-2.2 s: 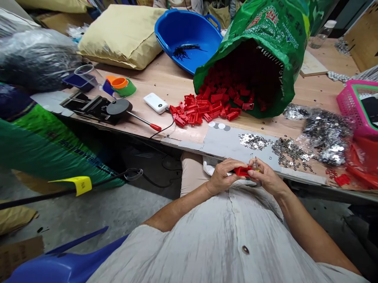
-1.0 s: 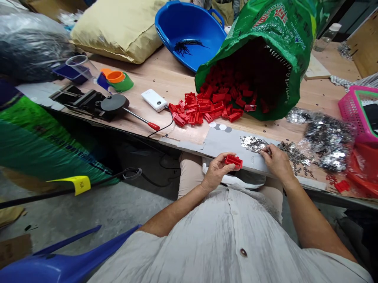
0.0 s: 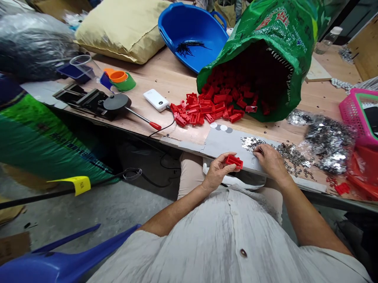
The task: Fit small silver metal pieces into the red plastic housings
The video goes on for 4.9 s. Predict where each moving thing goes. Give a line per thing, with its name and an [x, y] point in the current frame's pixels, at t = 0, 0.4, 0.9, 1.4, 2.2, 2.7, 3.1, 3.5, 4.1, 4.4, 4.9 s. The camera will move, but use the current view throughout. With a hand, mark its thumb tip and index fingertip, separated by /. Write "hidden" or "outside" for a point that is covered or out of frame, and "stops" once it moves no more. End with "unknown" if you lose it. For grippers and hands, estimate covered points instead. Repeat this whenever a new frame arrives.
small yellow-handled screwdriver: [266, 151] [265, 150] [255, 163] [255, 163] [256, 164] [250, 162] [246, 162] [245, 162] [249, 164] [248, 167] [259, 169]
small silver metal piece: hidden [258, 150] [244, 164] [244, 164] [243, 164] hidden hidden hidden hidden hidden hidden
left hand: [237, 165]/[236, 155] [236, 165]/[235, 151] [240, 166]/[238, 154] [239, 164]/[238, 151] [239, 165]/[237, 153] [236, 163]/[237, 153] [235, 162]/[240, 152] [236, 162]/[239, 154] [237, 164]/[236, 154] [237, 157]/[232, 161] [237, 157]/[238, 162]
right hand: [256, 153]/[255, 153] [258, 151]/[258, 150] [243, 165]/[245, 164] [245, 164]/[247, 164] [246, 167]/[246, 164] [247, 164]/[243, 158] [244, 163]/[240, 161] [243, 163]/[239, 161] [247, 165]/[243, 162] [244, 170]/[239, 157] [246, 167]/[239, 160]

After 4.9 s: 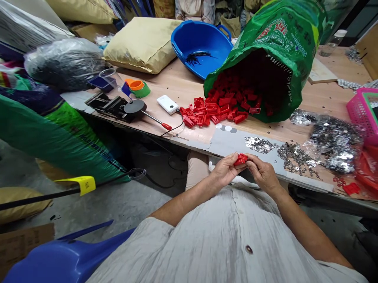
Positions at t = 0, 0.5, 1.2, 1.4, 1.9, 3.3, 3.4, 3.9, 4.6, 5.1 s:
red plastic housing: [240, 160] [235, 172] hidden hidden hidden hidden hidden hidden hidden hidden
red plastic housing: hidden hidden hidden hidden [201, 123] [239, 157] [239, 158] [240, 160] [244, 165] [246, 169]
small yellow-handled screwdriver: [261, 165] [272, 168] [295, 167] [297, 169] [281, 166] [258, 161] [257, 161] [259, 161] [261, 163] [259, 166]
left hand: [239, 153]/[241, 158] [236, 167]/[233, 168] [232, 162]/[230, 163] [216, 143]/[215, 142] [203, 128]/[202, 123] [237, 160]/[244, 154] [238, 161]/[245, 155] [240, 163]/[244, 156] [247, 168]/[250, 163] [249, 174]/[249, 167]
right hand: [248, 162]/[242, 157] [266, 168]/[263, 164] [287, 166]/[287, 165] [289, 167]/[289, 166] [273, 166]/[274, 165] [251, 159]/[248, 159] [249, 159]/[246, 159] [251, 161]/[245, 161] [251, 163]/[256, 164] [252, 169]/[254, 168]

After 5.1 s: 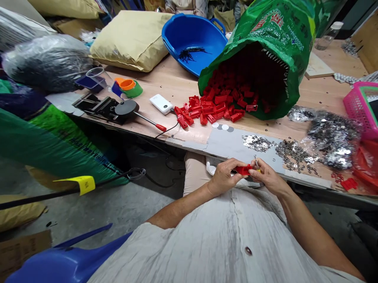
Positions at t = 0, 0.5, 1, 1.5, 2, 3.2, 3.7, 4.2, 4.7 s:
red plastic housing: [245, 170] [244, 172] [234, 160] [236, 158] [238, 158] [240, 159] [231, 153] stops
small yellow-handled screwdriver: [257, 166] [255, 168] [262, 157] [267, 147] [257, 160] [255, 160] [250, 160] [245, 159] [241, 158]
small silver metal piece: hidden hidden hidden [259, 147] [245, 160] [245, 160] hidden hidden hidden
left hand: [247, 174]/[248, 167] [245, 179]/[244, 169] [235, 163]/[233, 155] [234, 159]/[236, 147] [239, 158]/[240, 146] [243, 165]/[246, 151] [236, 160]/[237, 150] stops
right hand: [250, 169]/[253, 168] [251, 177]/[251, 171] [257, 149]/[256, 148] [261, 147]/[260, 146] [248, 160]/[246, 161] [244, 165]/[250, 164] [247, 162]/[241, 156] [243, 160]/[238, 158] [241, 159]/[238, 159]

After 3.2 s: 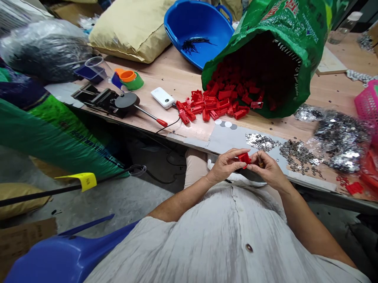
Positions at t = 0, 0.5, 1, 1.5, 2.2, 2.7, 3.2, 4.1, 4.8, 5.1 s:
red plastic housing: [243, 159] [234, 151] [236, 152] [235, 152] [241, 157] [241, 160] [242, 159] [241, 157] [238, 169] [234, 168]
small yellow-handled screwdriver: [259, 160] [253, 160] [248, 158] [244, 157] [250, 162] hidden hidden hidden hidden hidden
left hand: [247, 165]/[250, 151] [239, 160]/[241, 149] [238, 158]/[243, 149] [238, 158]/[242, 152] [240, 152]/[235, 156] [240, 153]/[238, 159] [239, 152]/[242, 156] [239, 153]/[233, 158] [239, 164]/[233, 167] [240, 169]/[235, 164]
right hand: [248, 165]/[253, 164] [250, 162]/[244, 155] [246, 160]/[241, 157] [244, 158]/[240, 158] [246, 165]/[241, 152] [250, 163]/[242, 158] [249, 164]/[243, 156] [246, 158]/[248, 165] [260, 159]/[260, 162] [274, 153]/[272, 152]

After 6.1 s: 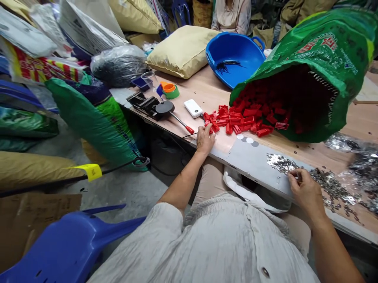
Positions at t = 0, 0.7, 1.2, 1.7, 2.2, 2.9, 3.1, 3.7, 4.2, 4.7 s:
red plastic housing: [211, 130] [209, 132] [223, 140] [234, 151] [241, 161] [248, 167] [249, 167] [268, 183] [279, 189] [281, 193]
small yellow-handled screwdriver: hidden hidden hidden hidden hidden hidden hidden [320, 174] [310, 182] [312, 188]
small silver metal piece: hidden hidden hidden hidden hidden hidden hidden [302, 171] [292, 178] [294, 185]
left hand: [213, 135]/[211, 124] [213, 134]/[210, 131] [221, 142]/[216, 139] [231, 150]/[232, 150] [240, 158]/[245, 153] [247, 168]/[251, 159] [248, 169]/[251, 158] [281, 174]/[275, 176] [294, 182]/[287, 183] [295, 186]/[289, 187]
right hand: [289, 175]/[291, 173] [322, 174]/[319, 172] [312, 172]/[309, 170] [305, 166]/[302, 167] [311, 165]/[308, 164] [311, 166]/[307, 164] [310, 166]/[308, 165] [305, 171]/[304, 172] [295, 180]/[295, 180] [298, 187]/[298, 189]

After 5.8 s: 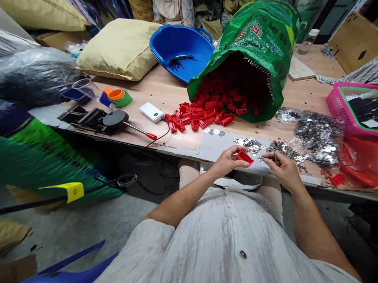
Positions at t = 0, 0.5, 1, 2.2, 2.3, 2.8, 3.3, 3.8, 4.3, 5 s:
red plastic housing: [245, 157] [237, 161] [233, 168] [234, 178] [233, 179] [235, 169] [235, 170] [236, 174] [229, 165] [227, 162]
small yellow-handled screwdriver: [276, 160] [263, 164] [252, 166] [249, 168] [248, 170] [251, 164] [251, 166] [252, 169] [256, 159] hidden
small silver metal piece: [260, 159] [246, 162] [239, 162] hidden hidden hidden hidden hidden hidden hidden
left hand: [251, 165]/[248, 152] [244, 168]/[241, 152] [232, 161]/[241, 161] [239, 169]/[238, 171] [239, 169]/[237, 172] [241, 175]/[241, 164] [239, 175]/[241, 167] [240, 181]/[241, 171] [229, 168]/[231, 158] [226, 165]/[228, 156]
right hand: [265, 159]/[264, 158] [251, 164]/[249, 164] [245, 165]/[240, 165] [238, 172]/[247, 171] [237, 173]/[246, 172] [241, 165]/[249, 167] [239, 167]/[245, 167] [242, 174]/[244, 170] [245, 160]/[244, 158] [250, 150]/[250, 151]

